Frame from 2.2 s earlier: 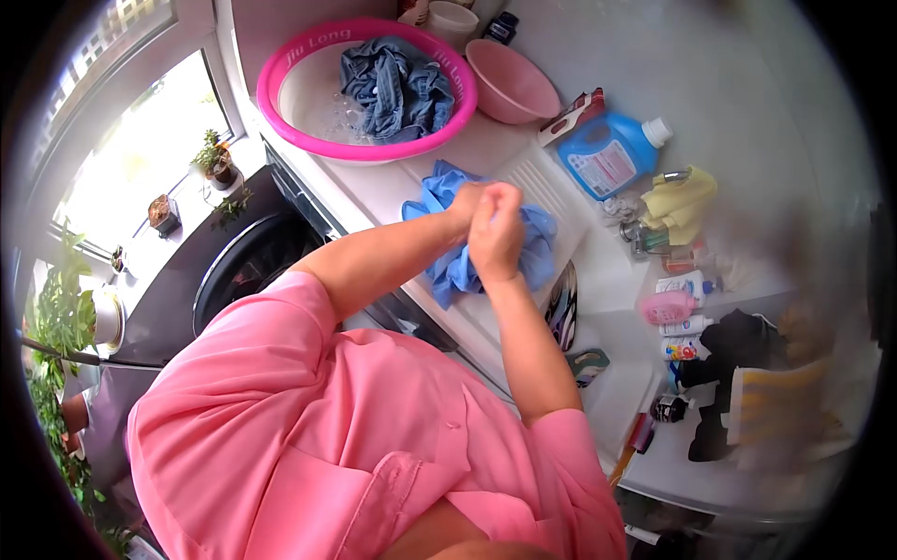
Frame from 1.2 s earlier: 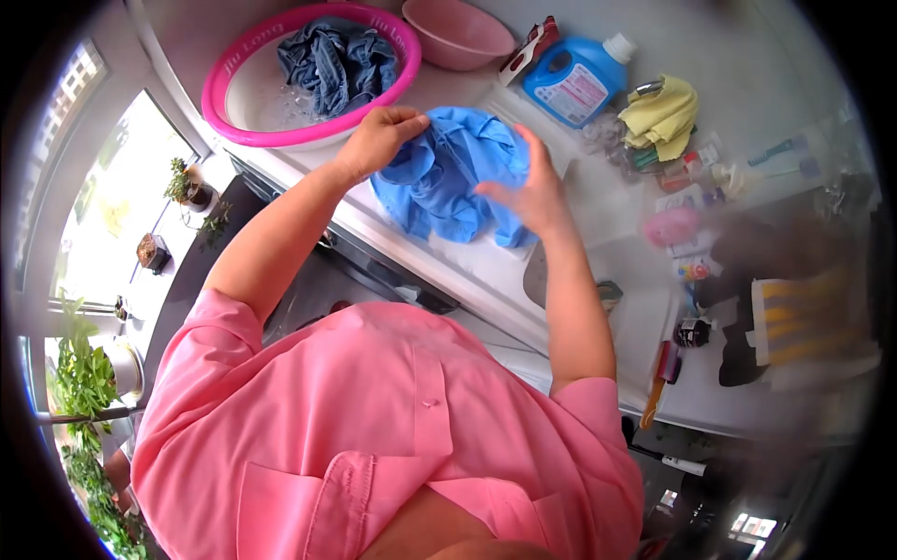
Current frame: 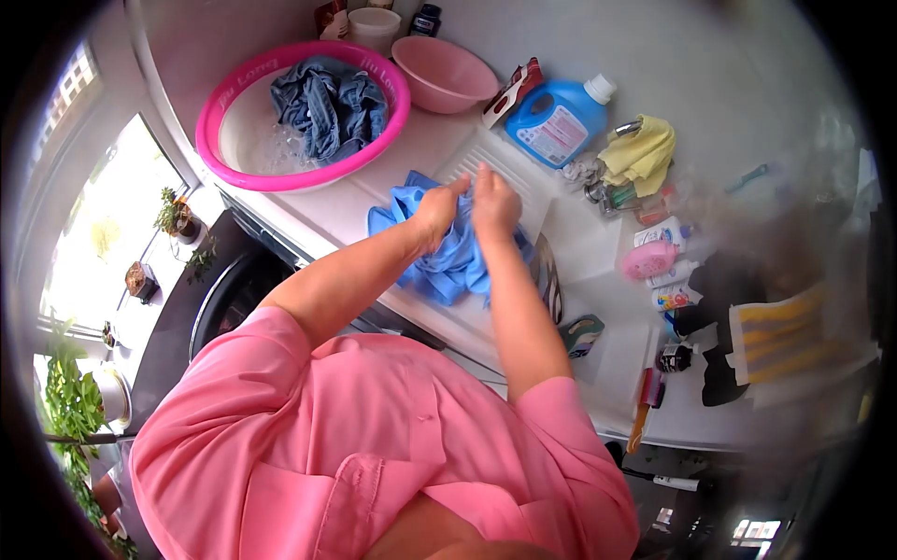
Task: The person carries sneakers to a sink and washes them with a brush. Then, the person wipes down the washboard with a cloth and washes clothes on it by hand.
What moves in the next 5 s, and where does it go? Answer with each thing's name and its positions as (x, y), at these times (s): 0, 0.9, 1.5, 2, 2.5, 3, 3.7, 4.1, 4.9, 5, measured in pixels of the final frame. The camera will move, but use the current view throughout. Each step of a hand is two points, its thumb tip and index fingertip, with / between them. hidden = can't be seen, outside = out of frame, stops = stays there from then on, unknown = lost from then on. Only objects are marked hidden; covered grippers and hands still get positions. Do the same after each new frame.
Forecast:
light blue shirt: (446, 249) (470, 244) (467, 203) (476, 261) (509, 180) (461, 250) (504, 244) (472, 224) (472, 240) (474, 242)
left hand: (465, 176)/(466, 191) (467, 198)/(462, 200) (478, 86)/(474, 105) (479, 179)/(483, 181) (545, 76)/(525, 81) (452, 307)/(444, 292) (530, 149)/(531, 141) (464, 183)/(471, 180) (407, 197)/(419, 197) (391, 191)/(405, 195)
right hand: (474, 167)/(473, 183) (431, 190)/(437, 192) (499, 199)/(506, 173) (456, 191)/(461, 196) (625, 141)/(598, 137) (500, 202)/(508, 175) (613, 278)/(642, 266) (528, 300)/(527, 293) (630, 219)/(615, 212) (645, 209)/(629, 202)

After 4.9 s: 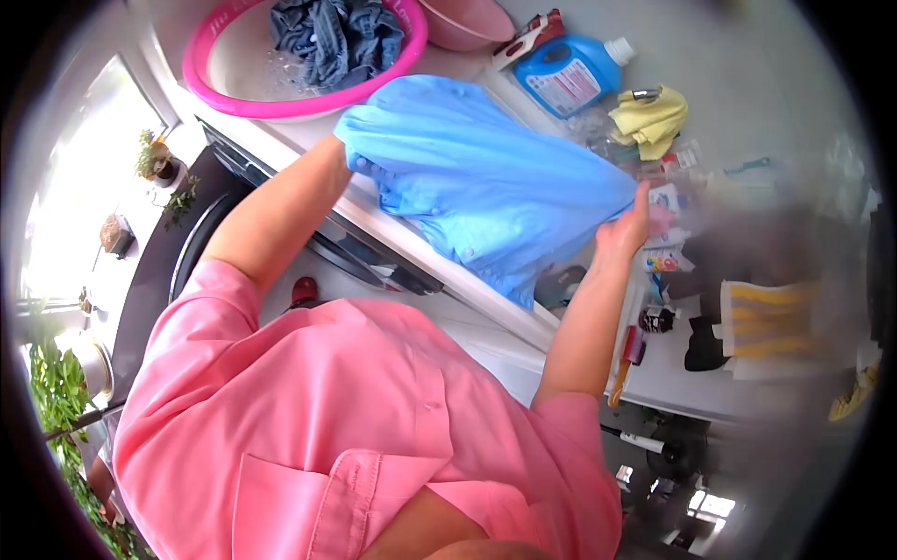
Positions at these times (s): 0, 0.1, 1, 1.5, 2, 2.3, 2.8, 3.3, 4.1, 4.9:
light blue shirt: (484, 182) (487, 184) (465, 170) (445, 191) (462, 179) (447, 185) (481, 168) (564, 168) (604, 134) (545, 133)
left hand: (417, 132)/(429, 133) (400, 124)/(414, 129) (415, 119)/(434, 130) (466, 138)/(474, 139) (389, 175)/(379, 169) (394, 151)/(380, 126) (414, 114)/(412, 108) (716, 115)/(701, 106) (583, 172)/(571, 104) (562, 182)/(546, 181)
right hand: (644, 182)/(627, 173) (661, 176)/(645, 166) (625, 124)/(622, 120) (437, 156)/(434, 119) (550, 174)/(559, 142) (467, 125)/(500, 88) (590, 119)/(588, 100) (636, 102)/(635, 100) (705, 120)/(698, 106) (628, 131)/(613, 93)

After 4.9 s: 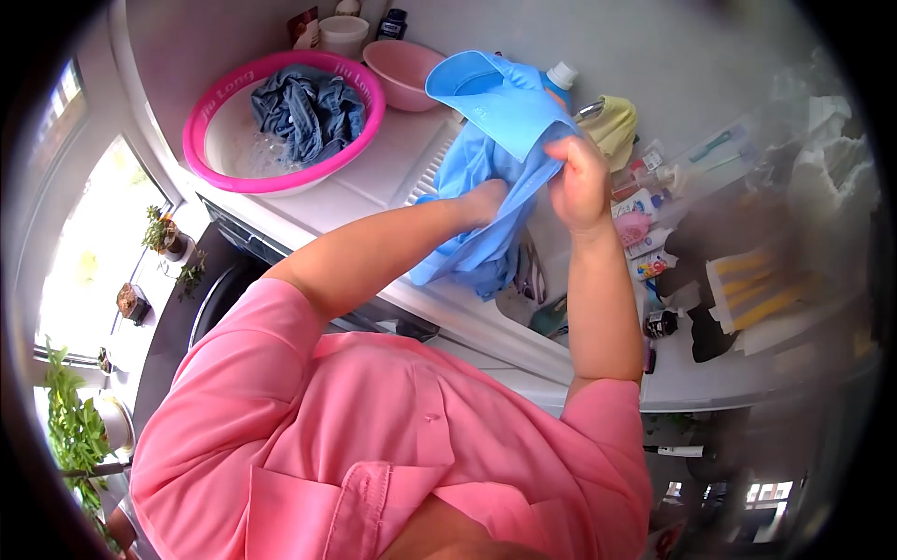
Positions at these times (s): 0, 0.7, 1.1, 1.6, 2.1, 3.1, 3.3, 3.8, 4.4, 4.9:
light blue shirt: (493, 168) (500, 168) (510, 170) (494, 141) (499, 180) (508, 185) (503, 204) (505, 209) (516, 180) (517, 130)
left hand: (525, 210)/(513, 213) (497, 203)/(482, 191) (463, 189)/(458, 186) (382, 9)/(365, 5) (532, 101)/(535, 76) (532, 124)/(555, 86) (527, 136)/(533, 119) (551, 84)/(533, 83) (584, 76)/(580, 63) outside
right hand: (553, 144)/(533, 115) (591, 136)/(556, 100) (620, 121)/(602, 122) (626, 92)/(618, 107) (548, 96)/(534, 88) (559, 138)/(554, 129) (549, 131)/(541, 123) (551, 126)/(568, 115) (535, 157)/(570, 136) (539, 157)/(545, 143)

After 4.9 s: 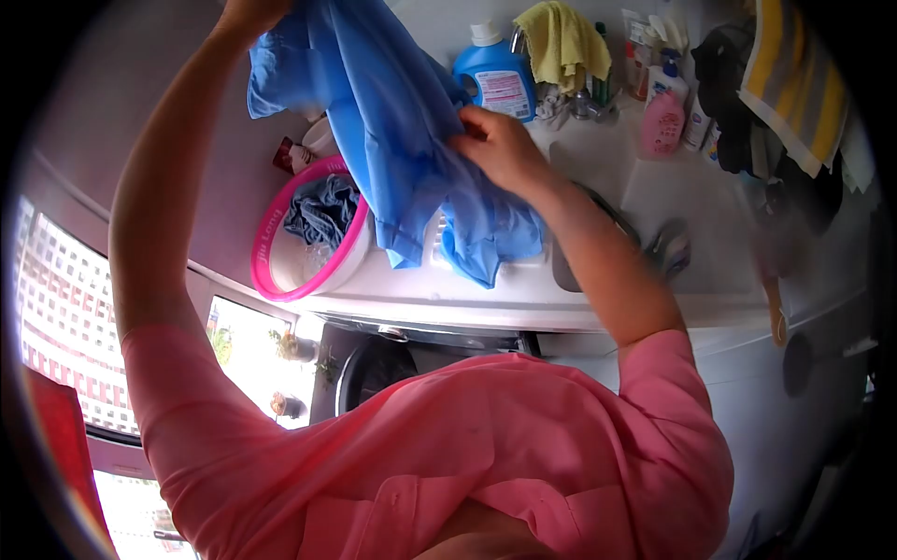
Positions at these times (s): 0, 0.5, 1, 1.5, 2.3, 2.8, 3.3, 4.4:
light blue shirt: (399, 140) (419, 110) (402, 118) (410, 112) (425, 135) (441, 114) (419, 159) (437, 229)
left hand: outside (252, 29)/(260, 22) (262, 37)/(277, 18) (253, 60)/(279, 38) (251, 64)/(264, 47) (259, 72)/(270, 63) (316, 48)/(322, 40) (491, 256)/(487, 239)
right hand: (459, 134)/(460, 117) (494, 44)/(488, 30) (495, 74)/(492, 79) (529, 35)/(536, 38) (587, 110)/(589, 102) (597, 1)/(593, 18) (511, 30)/(504, 38) (482, 258)/(493, 220)

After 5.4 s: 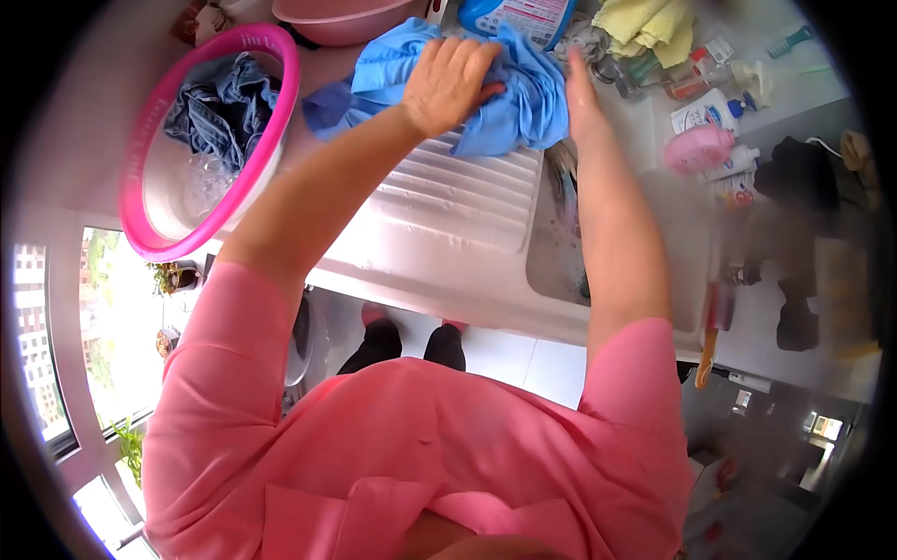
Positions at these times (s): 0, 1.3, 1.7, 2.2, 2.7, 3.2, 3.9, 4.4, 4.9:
light blue shirt: (469, 98) (428, 162) (469, 100) (457, 205) (443, 169) (434, 186) (448, 170) (430, 200) (448, 134)
left hand: (500, 86)/(499, 51) (449, 184)/(448, 121) (475, 91)/(479, 59) (457, 207)/(443, 165) (466, 149)/(487, 122) (450, 181)/(469, 137) (496, 116)/(469, 111) (442, 259)/(452, 223) (459, 142)/(456, 97)
right hand: (580, 46)/(531, 55) (450, 182)/(475, 142) (532, 42)/(527, 51) (479, 218)/(490, 201) (481, 141)/(490, 126) (453, 199)/(471, 141) (492, 133)/(518, 119) (446, 250)/(471, 237) (468, 117)/(489, 95)

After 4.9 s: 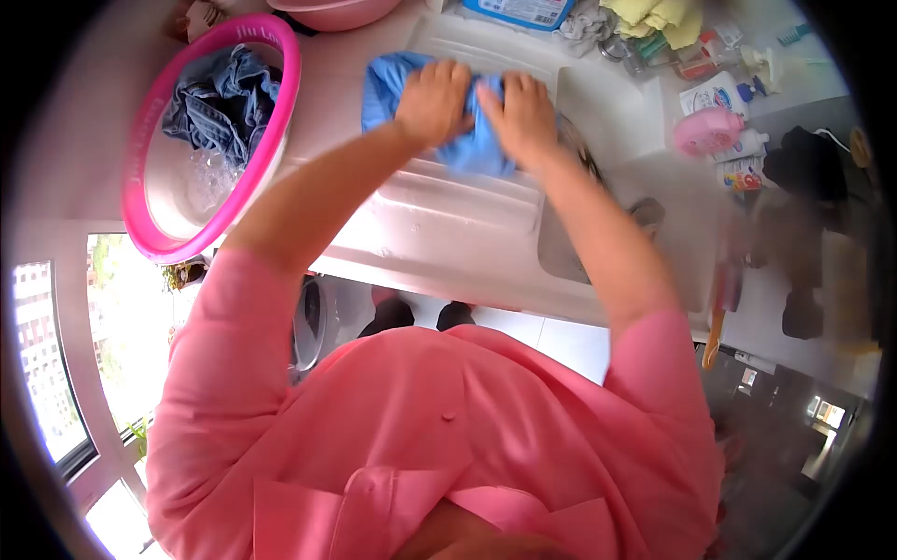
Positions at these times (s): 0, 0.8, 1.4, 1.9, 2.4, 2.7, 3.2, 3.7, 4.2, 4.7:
light blue shirt: (455, 116) (461, 136) (466, 83) (472, 115) (471, 157) (465, 195) (465, 212) (491, 167) (221, 67) (132, 186)
left hand: (467, 124)/(462, 79) (455, 148)/(476, 99) (451, 68)/(480, 44) (482, 108)/(475, 62) (470, 122)/(464, 103) (483, 154)/(473, 123) (478, 182)/(468, 155) (485, 116)/(457, 96) (254, 140)/(175, 73) (149, 192)/(109, 172)
right hand: (476, 99)/(497, 76) (462, 134)/(483, 91) (478, 60)/(503, 43) (490, 129)/(503, 107) (482, 107)/(505, 104) (478, 168)/(494, 119) (476, 192)/(503, 140) (498, 109)/(526, 112) outside (182, 92)/(192, 61)

